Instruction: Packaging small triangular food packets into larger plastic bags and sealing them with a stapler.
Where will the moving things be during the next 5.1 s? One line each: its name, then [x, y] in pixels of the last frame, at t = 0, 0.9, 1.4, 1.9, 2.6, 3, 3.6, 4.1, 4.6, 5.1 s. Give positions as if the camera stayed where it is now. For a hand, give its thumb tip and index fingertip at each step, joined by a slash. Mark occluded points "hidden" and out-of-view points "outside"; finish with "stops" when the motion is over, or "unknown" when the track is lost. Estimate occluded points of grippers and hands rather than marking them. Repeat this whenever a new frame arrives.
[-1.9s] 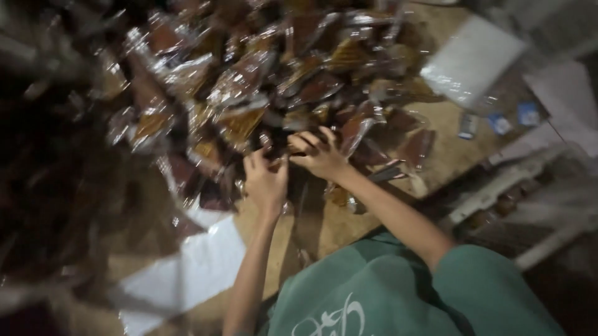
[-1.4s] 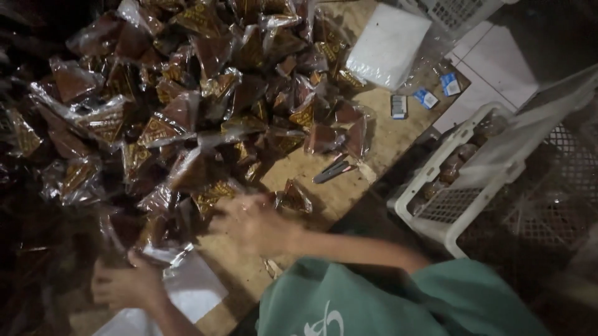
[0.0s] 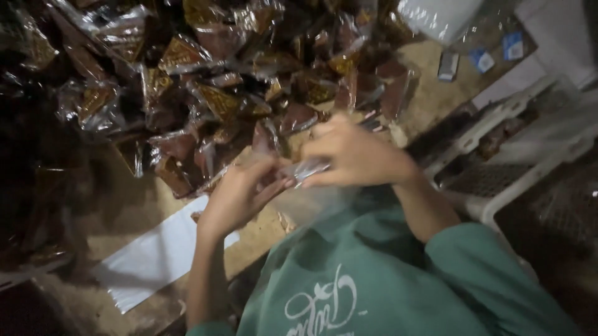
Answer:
clear plastic bag: [313, 187] [314, 159] [212, 247] outside hidden hidden hidden hidden hidden hidden
clear plastic bag: hidden [143, 258] [143, 258] [143, 258] [171, 242] [188, 209] [181, 208] [178, 199] [187, 199] [185, 201]
brown triangular food packet: hidden hidden hidden hidden [272, 173] [295, 168] [299, 170] [276, 156] [261, 162] [254, 214]
left hand: [290, 191]/[283, 171] [228, 180]/[232, 181] unknown
right hand: [309, 191]/[316, 175] [354, 129]/[355, 128] [196, 252]/[177, 240] [223, 149]/[221, 145] [268, 168]/[259, 165] [286, 175]/[292, 151] [291, 183]/[297, 161] [271, 178]/[268, 174] [248, 172]/[251, 152] [270, 220]/[252, 207]

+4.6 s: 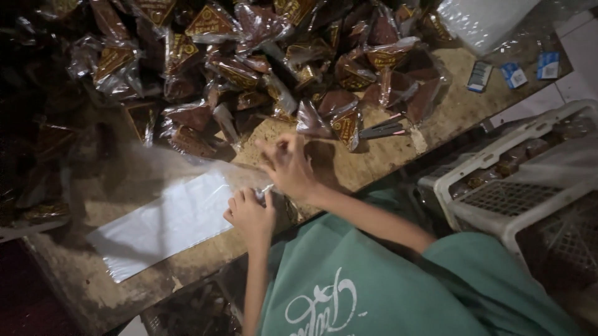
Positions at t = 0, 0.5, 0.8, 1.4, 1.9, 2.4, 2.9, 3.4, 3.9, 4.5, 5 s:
clear plastic bag: [196, 182] [195, 184] [204, 201] [205, 179] [243, 181] [213, 171] [220, 164] [240, 173] [239, 155] [247, 151] [248, 157]
brown triangular food packet: [277, 154] [264, 206] [269, 209] [268, 182] [261, 189] [266, 183] [256, 176] [278, 171] [262, 163] [263, 156] [254, 161]
brown triangular food packet: hidden [308, 126] [308, 126] [308, 126] [302, 132] [290, 150] [306, 163] [306, 188] [286, 170] hidden hidden
left hand: [269, 194]/[254, 196] [254, 211]/[249, 203] [245, 209]/[242, 208] [265, 206]/[263, 203] [214, 149]/[184, 151] [286, 188]/[243, 171] [265, 184]/[239, 160] [323, 208]/[296, 166] [298, 188]/[279, 168] [286, 160]/[264, 147] [319, 129]/[316, 112]
right hand: [262, 163]/[269, 143] [280, 215]/[263, 199] [278, 213]/[263, 189] [271, 193]/[268, 178] [286, 159]/[294, 138] [283, 169]/[287, 139] [305, 181]/[312, 154] [309, 203]/[306, 162] [305, 183]/[295, 166] [309, 164]/[313, 158] [337, 141]/[353, 121]

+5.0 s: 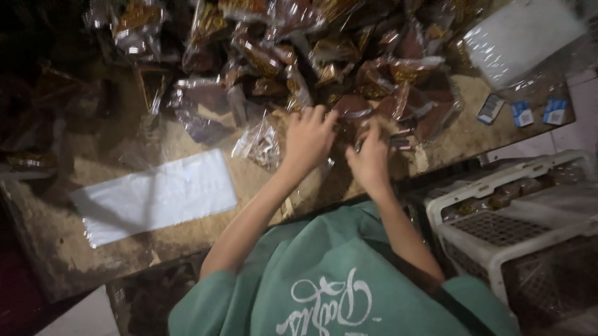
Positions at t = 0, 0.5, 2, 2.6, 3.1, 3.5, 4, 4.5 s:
clear plastic bag: [257, 140] [262, 137] [234, 149] [239, 148] [230, 144] [224, 140] [231, 138] [233, 138]
brown triangular food packet: [262, 145] [265, 142] [235, 152] [233, 152] [222, 145] [217, 142] [220, 136] [214, 125]
brown triangular food packet: hidden hidden hidden [248, 150] [239, 145] [231, 139] [234, 134] [229, 126]
brown triangular food packet: [366, 131] [327, 134] hidden hidden [257, 156] [245, 156] [245, 152] [239, 152]
brown triangular food packet: hidden hidden [317, 141] [329, 139] [313, 170] [269, 155] [269, 153] [262, 151]
left hand: [332, 127]/[333, 109] [312, 161]/[312, 137] [300, 115]/[314, 103] [313, 173]/[296, 157] [313, 191]/[300, 161] [280, 191]/[279, 178] [267, 175]/[265, 175] [279, 182]/[283, 183]
right hand: [347, 141]/[367, 124] [325, 139]/[351, 109] [319, 163]/[314, 127] [323, 150]/[341, 119] [308, 186]/[310, 147] [303, 170]/[287, 157] [308, 168]/[306, 168] [375, 111]/[381, 102]

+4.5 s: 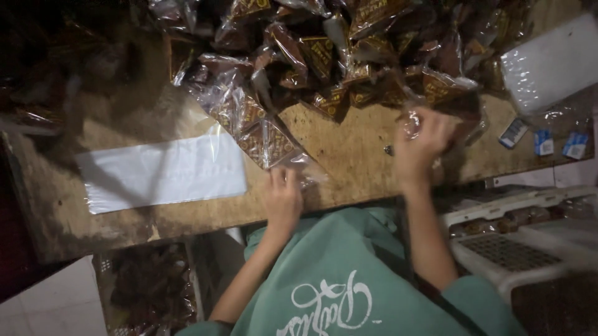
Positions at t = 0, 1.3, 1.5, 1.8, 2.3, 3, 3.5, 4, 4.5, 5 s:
small metal stapler with pink tips: [390, 150] [390, 150] [390, 150] [390, 150] [390, 150] [390, 150] [390, 150] [390, 150] [390, 150] [429, 137]
clear plastic bag: [250, 126] [245, 120] [244, 123] [251, 132] [262, 145] [336, 180] [315, 198] [360, 180] [376, 182] [359, 171]
brown triangular food packet: [234, 110] [228, 105] [226, 108] [230, 123] [235, 135] hidden hidden hidden hidden hidden
brown triangular food packet: [249, 114] [245, 109] [243, 111] [246, 122] [253, 135] hidden hidden hidden hidden hidden
brown triangular food packet: [255, 142] [253, 136] [252, 135] [260, 144] [268, 156] hidden hidden hidden hidden hidden
brown triangular food packet: [278, 144] [275, 136] [273, 135] [282, 140] [289, 151] hidden hidden hidden hidden hidden
brown triangular food packet: [414, 123] [341, 158] [311, 186] [307, 158] [313, 164] hidden hidden hidden hidden hidden
left hand: [290, 178]/[295, 179] [295, 177]/[293, 172] [295, 180]/[295, 177] [314, 179]/[311, 177] [333, 202]/[329, 179] [324, 200]/[326, 171] [316, 214]/[305, 178] [356, 181]/[343, 171] [376, 187]/[374, 169] [367, 172]/[363, 167]
right hand: [399, 120]/[407, 112] [331, 170]/[344, 139] [321, 198]/[315, 179] [323, 162]/[318, 152] [342, 158]/[328, 157] [362, 184]/[362, 169] [325, 176]/[333, 191] [357, 186]/[355, 167] [380, 152]/[362, 162] [432, 136]/[417, 124]

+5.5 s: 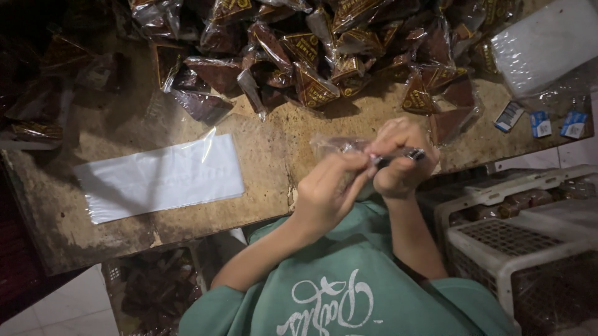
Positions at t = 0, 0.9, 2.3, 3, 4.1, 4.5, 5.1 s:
small metal stapler with pink tips: [400, 156] [385, 117] [374, 121] stops
clear plastic bag: [346, 151] [300, 156] hidden hidden hidden hidden hidden
clear plastic bag: [161, 178] [161, 178] [212, 157] [217, 134] [247, 159] [239, 153] [214, 154]
brown triangular food packet: hidden hidden hidden [312, 130] [285, 176] [278, 162] [273, 161]
left hand: [373, 169]/[369, 165] [327, 164]/[285, 131] [292, 164]/[272, 157] [284, 96]/[278, 72] [273, 179]/[271, 173] [270, 182]/[269, 178] [257, 89]/[235, 77]
right hand: [420, 177]/[382, 153] [359, 136]/[381, 121] [388, 158]/[395, 146] [311, 141]/[319, 120] [295, 179]/[286, 155] [281, 173]/[282, 148] [318, 123]/[300, 106]

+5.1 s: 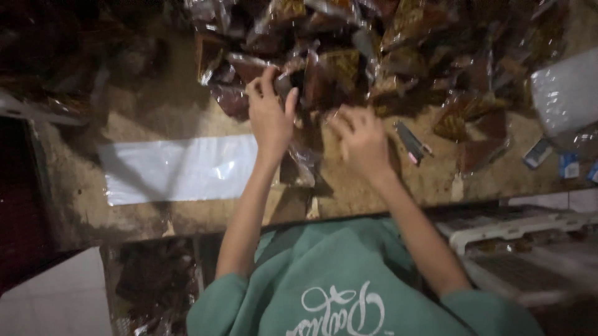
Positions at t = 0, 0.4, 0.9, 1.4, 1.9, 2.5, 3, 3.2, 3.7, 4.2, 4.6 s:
clear plastic bag: [252, 154] [252, 154] [264, 144] [250, 138] [260, 141] [260, 137] [259, 134] [266, 142] [264, 137] [256, 138] [278, 158]
brown triangular food packet: [299, 166] [299, 166] [292, 156] [275, 153] [254, 149] [254, 144] [250, 139] [258, 148] [252, 142] [244, 142] hidden
brown triangular food packet: [344, 114] [316, 135] [324, 159] [302, 161] [290, 153] [273, 141] [274, 139] [279, 147] [269, 142] [264, 137] hidden
brown triangular food packet: hidden hidden [345, 97] [345, 97] [343, 97] [327, 125] [324, 164] [308, 175] [295, 149] [295, 159] [296, 168]
brown triangular food packet: hidden hidden [290, 128] [290, 128] [290, 128] [290, 128] [290, 128] [290, 128] [290, 128] [290, 128] [265, 115]
left hand: [295, 93]/[276, 78] [290, 137]/[290, 125] [318, 177]/[303, 146] [306, 183]/[292, 151] [314, 149]/[307, 131] [311, 166]/[292, 141] [294, 183]/[292, 174] [293, 181]/[294, 177] [305, 172]/[303, 170] [305, 150]/[287, 137] [286, 116]/[284, 101]
right hand: [346, 133]/[332, 114] [325, 137]/[330, 114] [321, 183]/[331, 151] [319, 173]/[308, 151] [327, 117]/[325, 92] [309, 141]/[342, 92] [330, 179]/[323, 146] [310, 184]/[305, 172] [309, 160]/[307, 139] [315, 140]/[310, 130] [322, 119]/[327, 104]

